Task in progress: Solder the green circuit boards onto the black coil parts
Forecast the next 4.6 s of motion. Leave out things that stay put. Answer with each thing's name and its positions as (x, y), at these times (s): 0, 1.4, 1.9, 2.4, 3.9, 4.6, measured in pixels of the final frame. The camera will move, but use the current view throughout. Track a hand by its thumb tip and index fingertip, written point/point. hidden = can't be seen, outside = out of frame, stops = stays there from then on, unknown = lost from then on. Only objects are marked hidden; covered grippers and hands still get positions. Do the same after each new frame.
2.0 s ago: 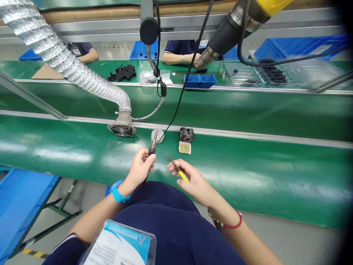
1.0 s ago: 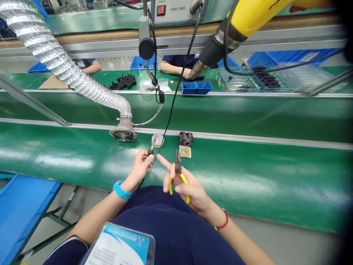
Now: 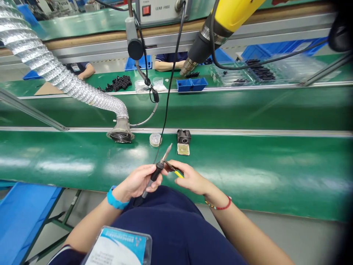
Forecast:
black-handled soldering iron: (159, 168) (162, 174) (158, 165) (160, 173) (184, 170) (186, 143)
yellow-handled pliers: (176, 171) (180, 179) (178, 173) (188, 173) (212, 177) (230, 228)
left hand: (157, 167)/(166, 174) (160, 172)/(166, 184) (155, 168)/(157, 174) (158, 173)/(160, 179) (187, 174)/(183, 172) (187, 141)/(191, 140)
right hand: (178, 181)/(162, 168) (184, 190)/(167, 181) (178, 185)/(168, 174) (189, 186)/(179, 177) (212, 187)/(200, 173) (226, 234)/(218, 217)

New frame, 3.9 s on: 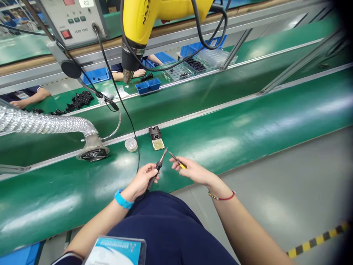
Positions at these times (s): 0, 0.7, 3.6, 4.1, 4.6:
black-handled soldering iron: (158, 166) (158, 141) (162, 136) stops
yellow-handled pliers: (180, 163) (209, 199) hidden (141, 183) (150, 179)
left hand: (160, 169)/(158, 168) (158, 138)/(161, 137) unknown
right hand: (182, 172)/(172, 163) (208, 206)/(200, 194) (139, 184)/(138, 183) (143, 186)/(141, 182) (148, 181)/(147, 177)

